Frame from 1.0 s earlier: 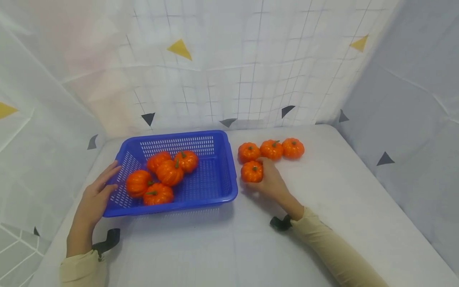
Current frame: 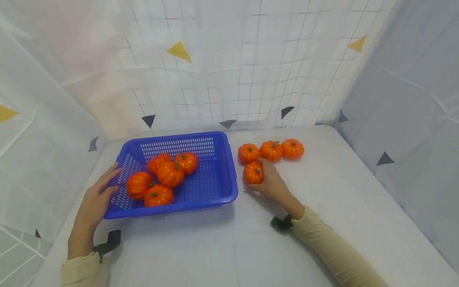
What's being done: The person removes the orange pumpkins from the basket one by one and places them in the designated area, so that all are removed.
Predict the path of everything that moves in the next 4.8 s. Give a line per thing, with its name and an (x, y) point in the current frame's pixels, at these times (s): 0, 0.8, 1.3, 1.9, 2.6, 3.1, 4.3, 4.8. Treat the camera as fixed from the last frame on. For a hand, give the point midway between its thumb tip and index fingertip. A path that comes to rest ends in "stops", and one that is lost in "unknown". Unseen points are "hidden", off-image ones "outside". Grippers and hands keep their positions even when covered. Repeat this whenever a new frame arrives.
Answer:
right hand: (256, 174) (259, 173) (256, 170) (228, 156) (191, 155) (182, 170) (177, 173) (181, 172)

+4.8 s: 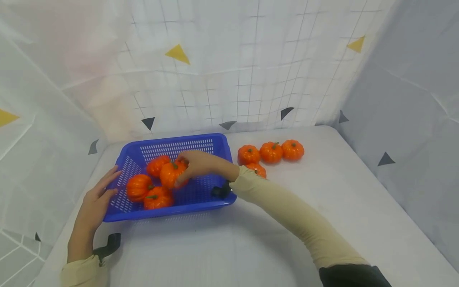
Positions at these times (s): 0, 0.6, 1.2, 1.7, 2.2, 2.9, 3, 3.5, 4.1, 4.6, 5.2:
small orange pumpkin: (173, 175) (185, 167) (215, 167) (233, 164) (247, 162) (268, 160) (270, 160) (277, 162) (282, 171) stops
right hand: (180, 174) (189, 167) (220, 166) (238, 163) (252, 162) (272, 160) (274, 161) (281, 163) (287, 170) stops

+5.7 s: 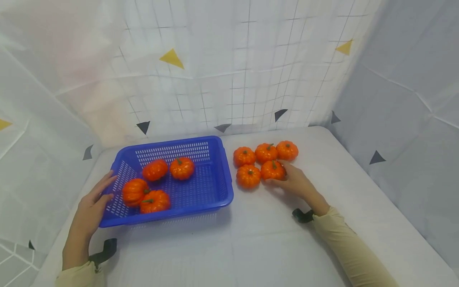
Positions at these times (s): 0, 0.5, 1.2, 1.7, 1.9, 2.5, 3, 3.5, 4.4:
right hand: (277, 172) (277, 172) (285, 168) (252, 153) (237, 150) (204, 146) (181, 149) (180, 161) (184, 166)

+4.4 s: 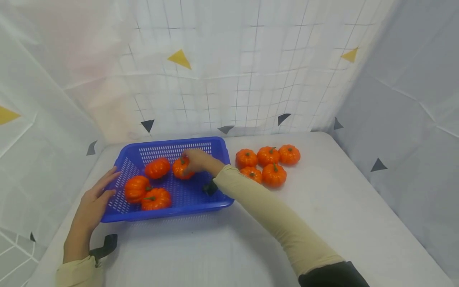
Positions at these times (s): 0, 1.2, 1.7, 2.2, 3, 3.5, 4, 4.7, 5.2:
small orange pumpkin: (184, 168) (185, 167) (189, 163) (205, 169) (242, 170) (264, 166) (273, 163) (289, 165) (295, 168)
right hand: (186, 165) (188, 163) (192, 160) (209, 166) (246, 165) (267, 162) (278, 162) (293, 163) (301, 165)

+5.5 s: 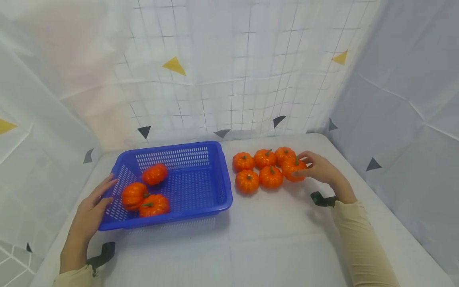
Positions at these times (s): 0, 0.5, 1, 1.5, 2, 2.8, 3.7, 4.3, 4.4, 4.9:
right hand: (299, 166) (300, 169) (299, 170) (299, 169) (275, 153) (201, 163) (161, 190) (159, 203) stops

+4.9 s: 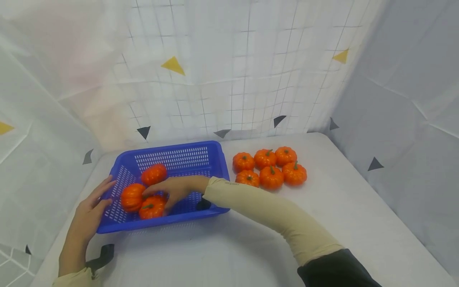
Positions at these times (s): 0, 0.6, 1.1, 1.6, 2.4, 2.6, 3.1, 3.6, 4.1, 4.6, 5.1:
small orange pumpkin: (153, 208) (156, 207) (160, 204) (156, 197) (170, 183) (175, 178) (183, 177) (199, 177) (215, 181) (230, 190) (240, 195)
right hand: (156, 206) (160, 206) (163, 202) (159, 196) (173, 182) (178, 177) (186, 176) (202, 176) (220, 179) (235, 188) (242, 193)

